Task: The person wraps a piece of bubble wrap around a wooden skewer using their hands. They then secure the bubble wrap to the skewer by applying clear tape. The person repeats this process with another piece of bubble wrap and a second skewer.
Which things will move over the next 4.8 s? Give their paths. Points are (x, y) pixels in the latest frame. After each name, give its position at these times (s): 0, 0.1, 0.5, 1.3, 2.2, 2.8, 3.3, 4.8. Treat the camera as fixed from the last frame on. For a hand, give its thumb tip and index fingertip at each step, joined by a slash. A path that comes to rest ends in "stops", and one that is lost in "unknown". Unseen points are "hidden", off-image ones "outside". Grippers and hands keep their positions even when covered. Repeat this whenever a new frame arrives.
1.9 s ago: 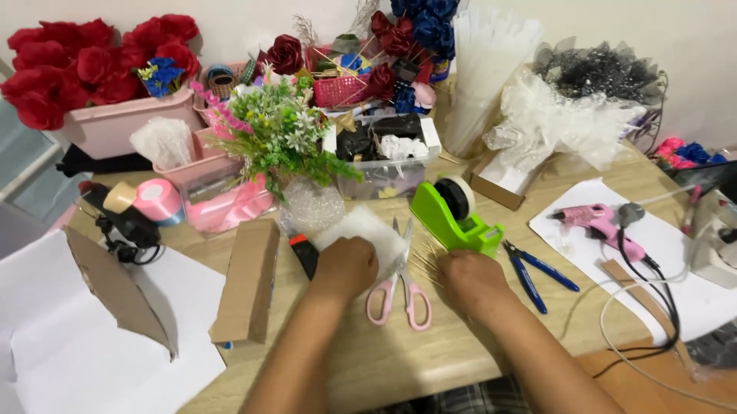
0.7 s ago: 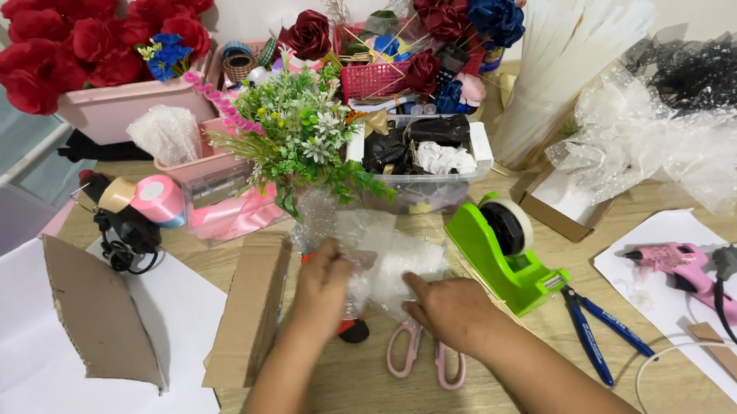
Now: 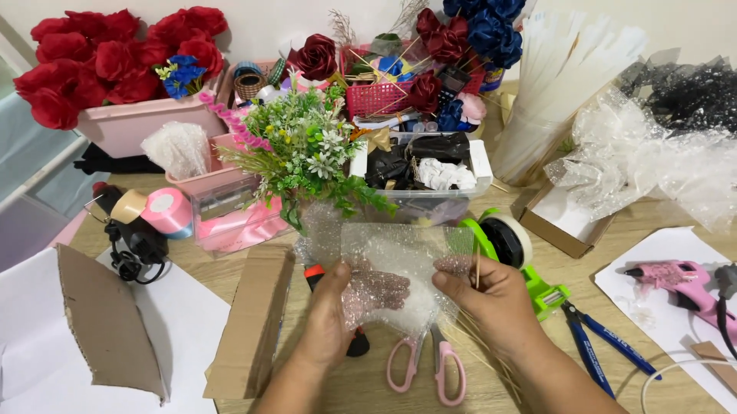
sparkly translucent white mesh sheet (bubble wrap piece): (403, 274) (405, 278) (408, 281) (383, 265) (384, 265) (383, 279) (403, 278) (391, 302)
thin wooden skewer: (477, 279) (476, 280) (480, 279) (484, 258) (475, 289) (432, 306) (436, 308) (428, 320)
left hand: (340, 270)/(340, 255) (375, 285)/(388, 260) (396, 285)/(399, 289) (377, 272)/(378, 278) (376, 271)/(378, 271) (384, 277)/(385, 279) (377, 292)/(388, 275) (401, 315)/(382, 289)
right hand: (436, 281)/(438, 264) (436, 282)/(437, 268) (442, 273)/(441, 273) (482, 264)/(460, 235) (493, 284)/(490, 264) (425, 306)/(418, 290) (423, 307)/(417, 288) (405, 340)/(422, 292)

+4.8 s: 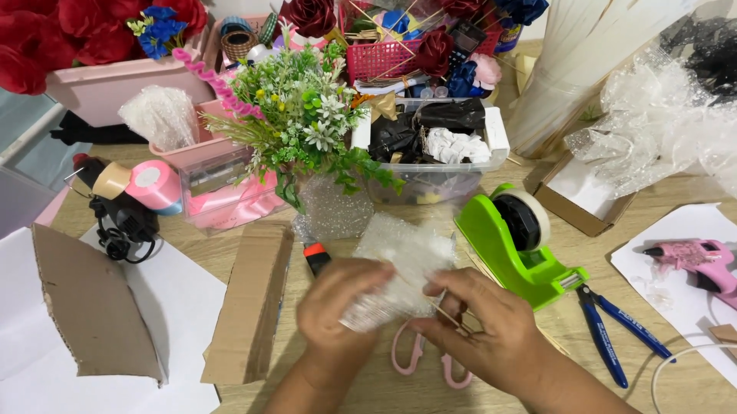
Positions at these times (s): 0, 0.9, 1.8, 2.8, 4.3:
sparkly translucent white mesh sheet (bubble wrap piece): (397, 287) (368, 251) (425, 281) (415, 296) (444, 327)
thin wooden skewer: (438, 307) (384, 257) (371, 253) (364, 280) hidden
left hand: (408, 303)/(388, 274) (374, 263)/(367, 260) (407, 292)/(417, 275) (403, 291)/(407, 292) (433, 320)/(438, 312)
right hand: (412, 327)/(433, 277) (429, 308)/(442, 291) (440, 291)/(444, 286) (436, 299)/(441, 292) (442, 359)/(411, 273)

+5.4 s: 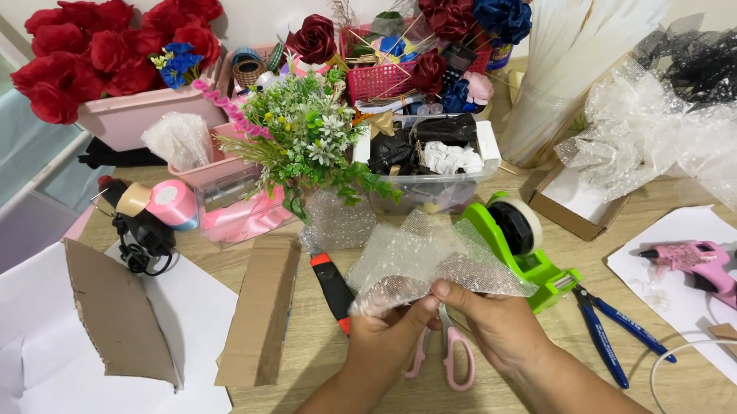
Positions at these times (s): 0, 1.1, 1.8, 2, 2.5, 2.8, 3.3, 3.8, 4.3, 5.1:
sparkly translucent white mesh sheet (bubble wrap piece): (438, 267) (432, 293) (401, 295) (405, 308) (402, 306) (402, 304) (406, 308) (410, 297) (466, 271) (467, 248)
thin wooden skewer: hidden hidden hidden hidden hidden hidden hidden hidden (416, 289) (328, 290)
left hand: (433, 301)/(432, 292) (431, 294)/(425, 287) (418, 300)/(411, 285) (416, 311)/(408, 291) (430, 320)/(418, 305) (427, 317)/(414, 300) (437, 330)/(420, 304) (363, 282)/(386, 277) (417, 296)/(420, 289) (339, 282)/(338, 281)
right hand: (437, 288)/(443, 264) (437, 291)/(483, 211) (464, 295)/(469, 272) (435, 312)/(445, 293) (434, 317)/(441, 281) (441, 298)/(436, 288) (436, 302)/(440, 293) (450, 340)/(457, 282) (483, 262)/(477, 253) (481, 251)/(499, 222)

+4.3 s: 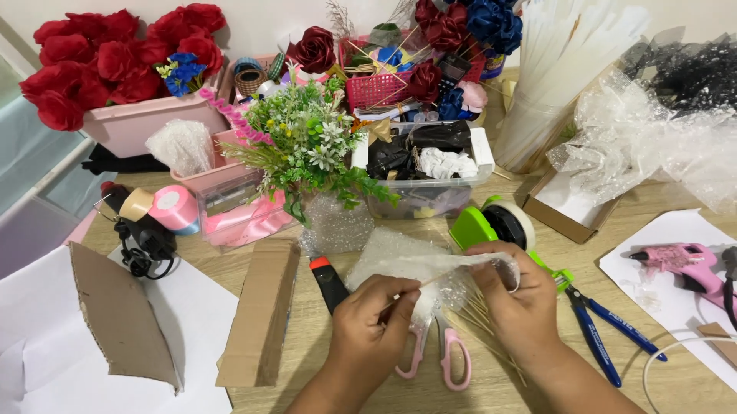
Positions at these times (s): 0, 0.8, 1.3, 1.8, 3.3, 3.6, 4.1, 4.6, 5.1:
sparkly translucent white mesh sheet (bubble wrap piece): (461, 271) (462, 249) (457, 248) (449, 254) (455, 244) (456, 243) (432, 258) (422, 264) (414, 281)
thin wooden skewer: (412, 290) (326, 290) (363, 336) (383, 323) (412, 304) (406, 303) (385, 271) (378, 272) (373, 274)
left hand: (412, 296)/(415, 289) (337, 282)/(336, 281) (361, 347)/(344, 346) (379, 330)/(369, 334) (414, 316)/(401, 320) (406, 314)/(393, 319) (363, 282)/(352, 280) (364, 277)/(353, 276) (359, 273)/(350, 271)
right hand: (477, 263)/(471, 255) (474, 253)/(492, 225) (470, 253)/(494, 232) (468, 262)/(491, 238) (470, 265)/(481, 252) (460, 278)/(473, 264) (490, 258)/(486, 227) (456, 272)/(455, 253) (445, 285)/(446, 276)

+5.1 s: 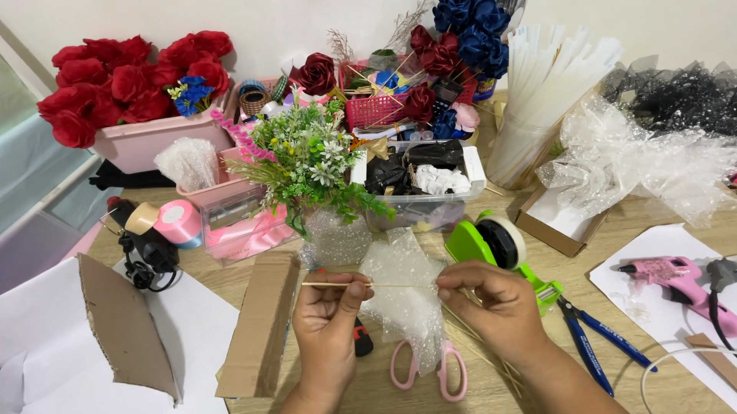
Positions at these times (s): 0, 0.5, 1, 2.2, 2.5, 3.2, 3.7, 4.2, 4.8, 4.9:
sparkly translucent white mesh sheet (bubble wrap piece): (410, 292) (402, 294) (401, 295) (417, 303) (417, 304) (430, 298) (431, 303) (409, 297) (352, 287) (346, 300)
thin wooden skewer: (371, 285) (367, 286) (367, 285) (366, 290) (369, 289) (368, 326) (367, 321) (401, 297) (401, 285) (397, 286)
left hand: (358, 285)/(349, 282) (354, 285)/(346, 283) (358, 283)/(349, 281) (359, 290)/(351, 288) (366, 290)/(354, 287) (409, 310)/(405, 293) (419, 311)/(412, 306) (386, 308)/(380, 301) (366, 302)/(364, 285) (366, 311)/(373, 297)
right hand: (440, 296)/(441, 287) (438, 301)/(432, 294) (435, 297)/(431, 291) (430, 308)/(423, 281) (433, 303)/(425, 279) (445, 320)/(457, 274) (431, 313)/(440, 282) (446, 283)/(443, 278) (447, 271)/(443, 265) (444, 278)/(439, 272)

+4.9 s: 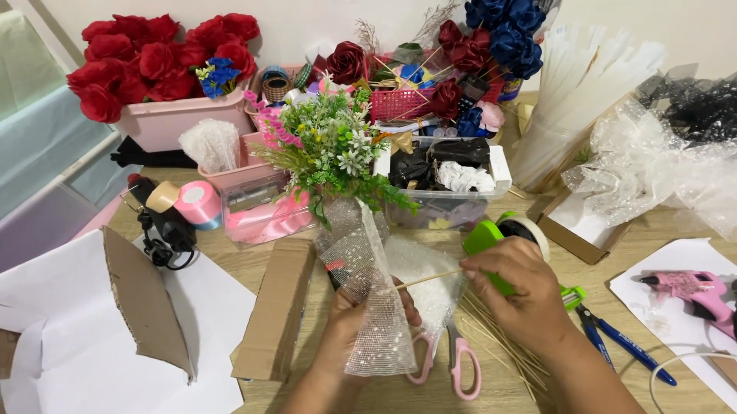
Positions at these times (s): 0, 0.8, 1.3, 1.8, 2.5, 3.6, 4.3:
sparkly translucent white mesh sheet (bubble wrap piece): (371, 290) (400, 291) (433, 311) (422, 302) (421, 280) (445, 270) (448, 269)
thin wooden skewer: (421, 279) hidden hidden hidden hidden (443, 307) (456, 309)
left hand: (391, 302)/(397, 289) (414, 306)/(417, 299) (398, 324)/(405, 268) (426, 320)/(423, 293) (434, 306)/(433, 284) (446, 316)/(451, 308) (456, 322)/(450, 298)
right hand: (469, 275)/(465, 268) (436, 317)/(437, 277) (446, 316)/(438, 297) (446, 316)/(480, 338) (443, 322)/(462, 275) (453, 295)/(450, 262) (458, 293)/(471, 320)

